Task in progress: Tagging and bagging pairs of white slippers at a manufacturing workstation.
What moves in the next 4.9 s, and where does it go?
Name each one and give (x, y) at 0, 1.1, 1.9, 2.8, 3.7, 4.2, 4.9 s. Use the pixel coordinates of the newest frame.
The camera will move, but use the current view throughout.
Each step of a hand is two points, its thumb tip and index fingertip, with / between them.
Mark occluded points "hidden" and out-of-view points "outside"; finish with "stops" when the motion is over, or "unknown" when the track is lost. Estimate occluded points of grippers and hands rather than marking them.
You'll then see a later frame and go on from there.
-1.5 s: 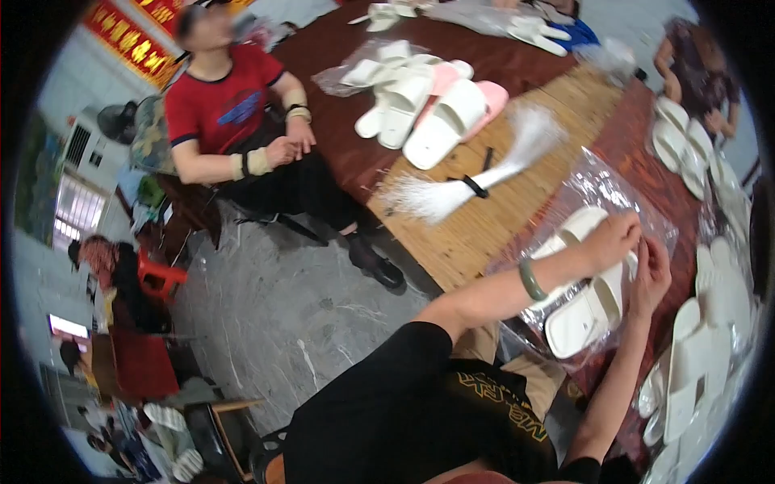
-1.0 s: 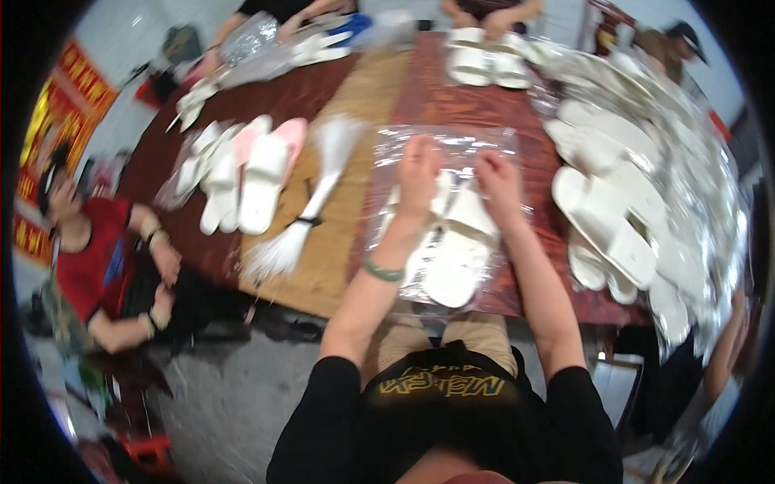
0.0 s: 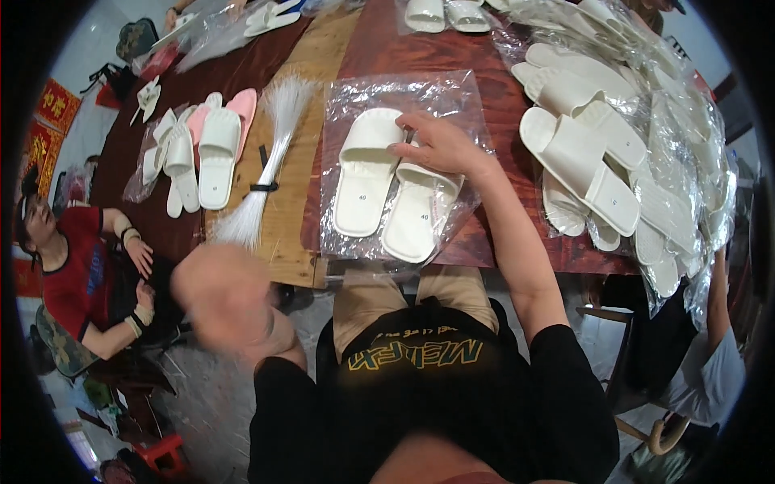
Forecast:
pair of white slippers: (394, 184) (369, 195) (357, 198) (188, 157) (282, 119) (240, 120) (175, 151)
clear plastic bag: (406, 157) (398, 175) (400, 186) (234, 251) (279, 155) (183, 226) (158, 248)
left hand: (251, 328)/(251, 301) (325, 234)/(319, 230) (340, 134)/(332, 128) (183, 235)/(186, 235) (254, 81)/(258, 78) (132, 204)/(137, 203) (148, 294)/(155, 291)
right hand: (395, 149)/(402, 123) (398, 173)/(401, 126) (397, 175)/(397, 124) (196, 123)/(191, 94) (303, 89)/(291, 51) (242, 83)/(248, 46) (177, 161)/(180, 140)

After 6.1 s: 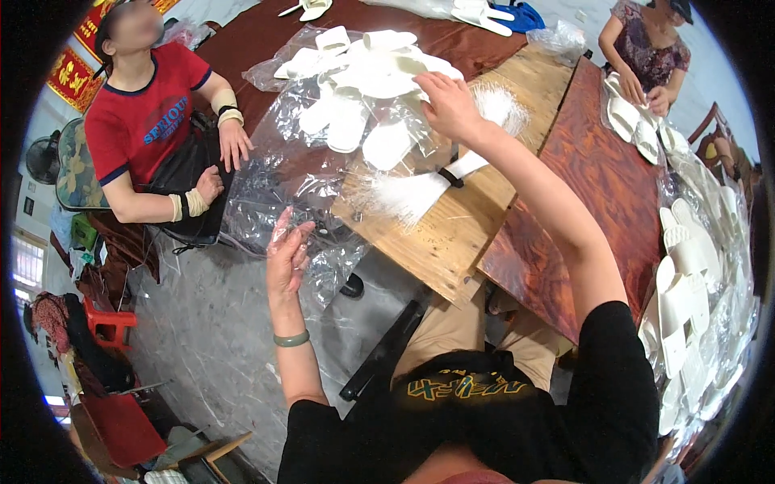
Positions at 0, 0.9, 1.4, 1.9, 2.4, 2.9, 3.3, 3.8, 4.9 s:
clear plastic bag: (309, 181) (362, 131) (302, 151) stops
white slipper: (673, 315) (673, 315) (673, 315) (673, 315) (673, 315) (673, 315) (658, 284) (581, 248) (554, 214)
white slipper: (688, 260) (688, 260) (688, 260) (688, 260) (688, 260) (688, 260) (680, 259) (618, 230) (589, 232)
left hand: (297, 231)/(290, 209) (343, 147)/(340, 119) (272, 210)/(278, 206) (546, 240)/(541, 255) (596, 209)/(582, 216) (590, 228)/(574, 226) (588, 224)/(573, 223) (599, 179)/(589, 187) (556, 186)/(565, 174)
right hand: (422, 101)/(415, 82) (388, 98)/(383, 91) (484, 277)/(480, 260) (534, 329)/(513, 328) (610, 342)/(614, 329) (677, 308)/(702, 272) (665, 268)/(669, 248) (594, 219)/(604, 202) (606, 236)/(617, 216)

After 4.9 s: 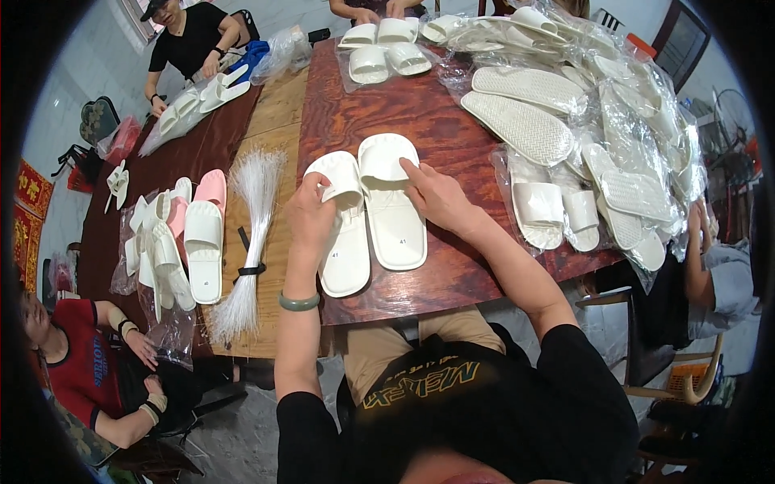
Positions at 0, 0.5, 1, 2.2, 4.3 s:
white slipper: (340, 224) (339, 225) (343, 254) (337, 249) (324, 249)
white slipper: (392, 201) (393, 202) (401, 229) (398, 227) (378, 213)
left hand: (326, 199)/(323, 184) (326, 196)/(318, 186) (329, 226)/(327, 211) (340, 256)/(346, 255) (172, 264)/(175, 261)
right hand: (409, 189)/(404, 163) (414, 190)/(408, 161) (429, 209)/(418, 190) (364, 299)/(357, 298) (361, 226)/(369, 220)

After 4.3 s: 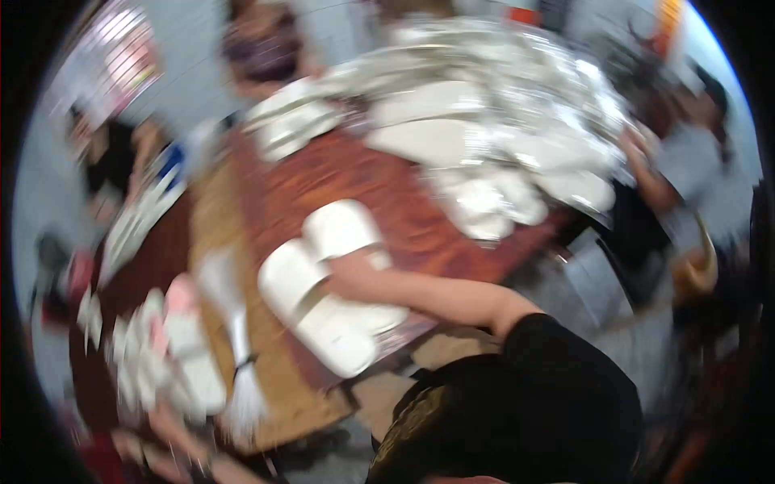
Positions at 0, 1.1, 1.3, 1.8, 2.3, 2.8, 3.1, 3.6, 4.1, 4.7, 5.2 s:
white slipper: (315, 309) (318, 302) (320, 302) (320, 299) (317, 302) (328, 317) (335, 316) (335, 316) (335, 316) (318, 334) (317, 334)
white slipper: (355, 260) (363, 260) (364, 260) (363, 262) (357, 262) (361, 273) (380, 272) stops
thin clear plastic tag string: hidden hidden hidden hidden hidden hidden (352, 341) (386, 393) (368, 300) (317, 296) (321, 293)
left hand: (170, 361)/(172, 358) (299, 329)/(302, 326) (322, 320)/(324, 316) (320, 319)/(321, 316) (315, 322)/(316, 318) (336, 336)/(339, 332) (335, 351)/(345, 346) (259, 443)/(271, 437) (336, 329)/(345, 329) (315, 324)/(315, 324) (327, 318)/(325, 313)
right hand: (343, 277)/(348, 270) (333, 281)/(339, 276) (336, 283)/(340, 277) (332, 282)/(339, 276) (329, 285)/(335, 279) (334, 293)/(337, 283) (369, 317)/(355, 300) (459, 337)/(453, 347) (407, 247)/(403, 247) (319, 277)/(316, 276) (323, 281)/(329, 282)

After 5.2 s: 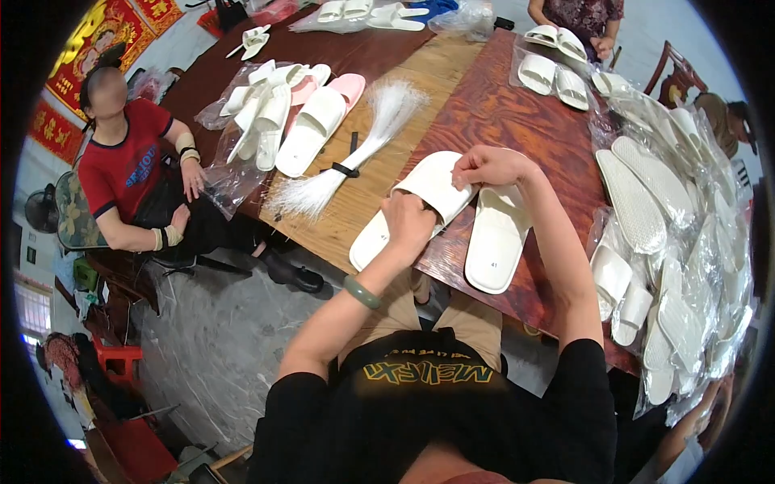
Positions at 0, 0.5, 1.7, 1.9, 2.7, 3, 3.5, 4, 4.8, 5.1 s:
white slipper: (412, 208) (415, 205) (422, 217) (429, 219) (416, 238) stops
white slipper: (499, 227) (499, 227) (499, 227) (499, 227) (499, 227) (499, 227) (499, 227) (512, 222) (518, 209) (522, 213)
thin clear plastic tag string: (446, 188) (442, 180) (479, 167) (486, 167) (497, 191) (501, 201) hidden hidden hidden hidden
left hand: (429, 208)/(430, 204) (436, 191)/(433, 187) (481, 167)/(484, 173) (482, 172)/(483, 174) (484, 152)/(488, 146) (497, 200)/(496, 201) (482, 152)/(486, 155) (502, 169)/(503, 164) (493, 195)/(497, 188) (498, 205)/(503, 198)
right hand: (458, 180)/(460, 186) (453, 167)/(452, 171) (489, 164)/(484, 169) (497, 162)/(491, 168) (527, 200)/(518, 199) (508, 211)/(499, 208) (536, 172)/(527, 172) (520, 225)/(513, 216) (528, 207)/(526, 205) (525, 197)/(526, 193)

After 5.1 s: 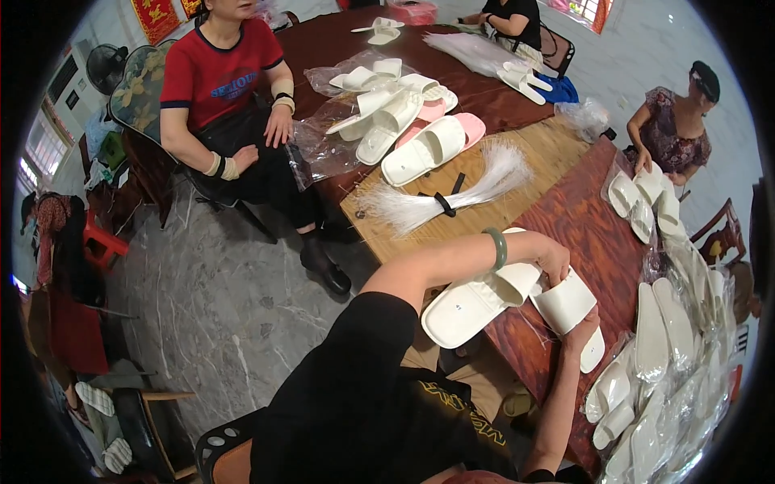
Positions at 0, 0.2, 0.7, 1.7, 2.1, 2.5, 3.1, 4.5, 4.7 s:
white slipper: (569, 312) (570, 314) (567, 312) (555, 332) (517, 336) stops
thin clear plastic tag string: hidden hidden (552, 293) (562, 270) (563, 256) (573, 257) (569, 263) stops
left hand: (553, 297)/(558, 291) (553, 296)/(560, 292) (555, 292)/(559, 290) (558, 249)/(556, 249) (569, 249)/(566, 249) (561, 237)/(552, 246) (574, 248)/(574, 246) (573, 264)/(574, 252) (573, 263)/(573, 254)
right hand: (575, 299)/(577, 297) (568, 305)/(572, 297) (556, 301)/(563, 291) (567, 297)/(571, 302) (562, 264)/(556, 260) (582, 267)/(573, 263) (576, 272)/(570, 268) (573, 274)/(565, 274) (573, 274)/(565, 275)

